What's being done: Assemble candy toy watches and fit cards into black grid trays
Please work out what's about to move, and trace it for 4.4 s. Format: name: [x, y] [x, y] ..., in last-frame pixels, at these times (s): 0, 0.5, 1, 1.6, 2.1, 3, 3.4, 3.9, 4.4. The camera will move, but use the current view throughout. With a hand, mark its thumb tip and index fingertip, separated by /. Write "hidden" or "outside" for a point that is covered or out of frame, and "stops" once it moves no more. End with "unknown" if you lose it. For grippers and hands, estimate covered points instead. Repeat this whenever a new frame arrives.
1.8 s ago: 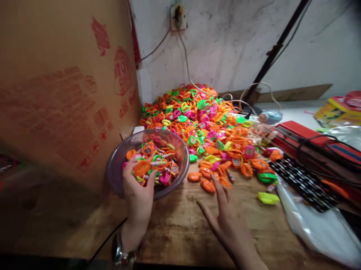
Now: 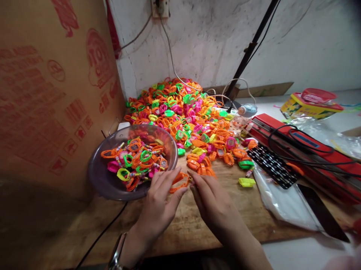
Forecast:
orange toy watch: [179, 182] [165, 185] [130, 166] stops
orange toy watch: [193, 166] [193, 166] [193, 166] [192, 184] [190, 185] [189, 175] [187, 177] [184, 175] [183, 174]
small candy stick: [190, 179] [178, 184] hidden hidden hidden hidden hidden hidden hidden
small candy stick: hidden hidden hidden hidden hidden [203, 176] [202, 182] [198, 182] [197, 180]
left hand: [183, 187]/[182, 168] [168, 181]/[166, 167] [199, 178]/[200, 170] [198, 189]/[194, 186] [195, 188]/[191, 186] [190, 175]/[187, 166] [191, 177]/[184, 171] [189, 179]/[179, 164] [189, 179]/[181, 167]
right hand: [193, 188]/[187, 174] [183, 190]/[185, 183] [240, 164]/[233, 155] [235, 155]/[230, 154] [223, 155]/[221, 153] [205, 182]/[199, 173] [205, 191]/[198, 178] [203, 186]/[196, 180] [200, 185]/[193, 179]

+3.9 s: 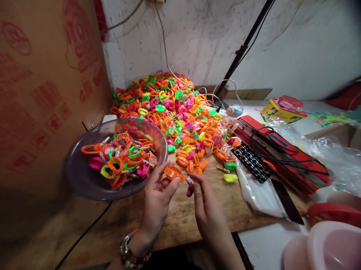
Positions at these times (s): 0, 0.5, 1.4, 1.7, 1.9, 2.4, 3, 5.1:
orange toy watch: [174, 173] [174, 172] [109, 151] [109, 151] [109, 151] [109, 151] [109, 151] hidden
orange toy watch: hidden hidden [186, 161] [186, 161] [183, 168] [190, 170] [188, 177] [114, 161]
left hand: [180, 178]/[170, 162] [180, 178]/[172, 165] [167, 167]/[173, 158] [181, 164]/[185, 162] [183, 172]/[181, 171] [195, 178]/[188, 164] [189, 182]/[193, 162] [186, 157]/[185, 149]
right hand: [193, 184]/[186, 178] [191, 183]/[183, 177] [227, 174]/[220, 163] unknown

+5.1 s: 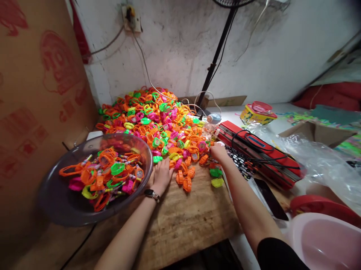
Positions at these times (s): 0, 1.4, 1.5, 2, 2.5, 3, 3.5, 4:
orange toy watch: hidden [175, 184] [176, 186] [177, 192] [170, 202] [170, 206] [162, 212] hidden
small candy stick: hidden [187, 185] [187, 185] [187, 188] [176, 191] hidden hidden hidden
left hand: [173, 169]/[172, 161] [169, 184]/[170, 172] [169, 188]/[171, 173] [170, 199]/[166, 168] [166, 196]/[164, 168] [166, 192]/[166, 175] [166, 199]/[171, 194] [139, 183]/[140, 171]
right hand: [205, 151]/[208, 149] [186, 190]/[181, 183] [188, 191]/[183, 184] [190, 195]/[182, 183] [188, 202]/[177, 185] [181, 207]/[175, 195] [174, 210]/[168, 205] [201, 185]/[199, 176]

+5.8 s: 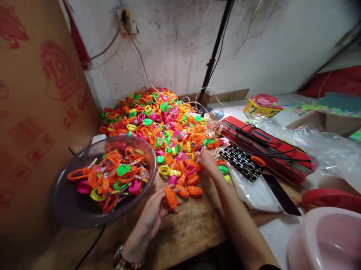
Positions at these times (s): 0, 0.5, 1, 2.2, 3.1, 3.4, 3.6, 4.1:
orange toy watch: [171, 198] [170, 184] [177, 178] [168, 183] [119, 185] hidden hidden hidden
pink toy watch: hidden hidden hidden hidden [171, 187] [172, 186] [172, 186] [164, 207]
small candy stick: hidden [193, 167] [183, 169] [179, 181] [138, 178] hidden hidden hidden
left hand: [169, 190]/[174, 185] [169, 181]/[167, 174] [178, 177]/[172, 171] [171, 187]/[164, 177] [133, 191]/[123, 181] [172, 191]/[172, 188] [172, 189]/[174, 187] [168, 206]/[160, 197]

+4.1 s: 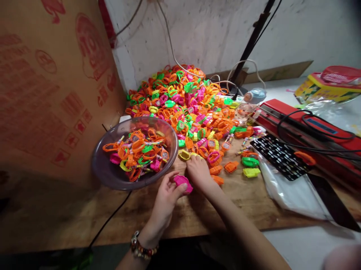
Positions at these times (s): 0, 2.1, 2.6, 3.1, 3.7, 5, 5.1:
pink toy watch: [182, 183] [180, 188] [143, 157] stops
yellow toy watch: [184, 155] [184, 155] [184, 155] [186, 157] [189, 159] [185, 167] [185, 167]
small candy stick: hidden hidden hidden hidden [211, 154] [198, 165] [197, 167]
left hand: [187, 183]/[178, 174] [190, 189]/[187, 170] [176, 167]/[181, 154] [187, 160]/[189, 152] [191, 158]/[187, 154] [188, 172]/[188, 155] [188, 173]/[189, 156]
right hand: [191, 164]/[188, 166] [192, 194]/[184, 187] [238, 163]/[235, 152] [232, 137]/[235, 134] [214, 154]/[209, 150] [200, 173]/[193, 150] [198, 174]/[190, 153]

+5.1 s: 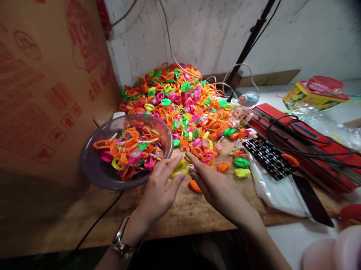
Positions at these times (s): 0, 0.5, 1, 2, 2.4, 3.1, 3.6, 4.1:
yellow toy watch: [179, 168] [173, 181] [128, 148] stops
yellow toy watch: [188, 157] [188, 157] [188, 157] [187, 167] [184, 169] [179, 170] [145, 144] hidden
small candy stick: hidden hidden hidden [200, 160] [193, 166] hidden hidden hidden
left hand: [183, 174]/[184, 156] [174, 184]/[178, 170] [170, 160]/[171, 145] [191, 168]/[190, 155] [188, 170]/[181, 150] [183, 168]/[180, 151] [194, 164]/[195, 154] [192, 159]/[189, 154]
right hand: [193, 175]/[185, 153] [178, 183]/[184, 189] [205, 164]/[202, 159] [201, 165]/[197, 158] [195, 174]/[193, 166] [186, 173]/[187, 171] [226, 140]/[233, 138] [222, 147]/[219, 145]

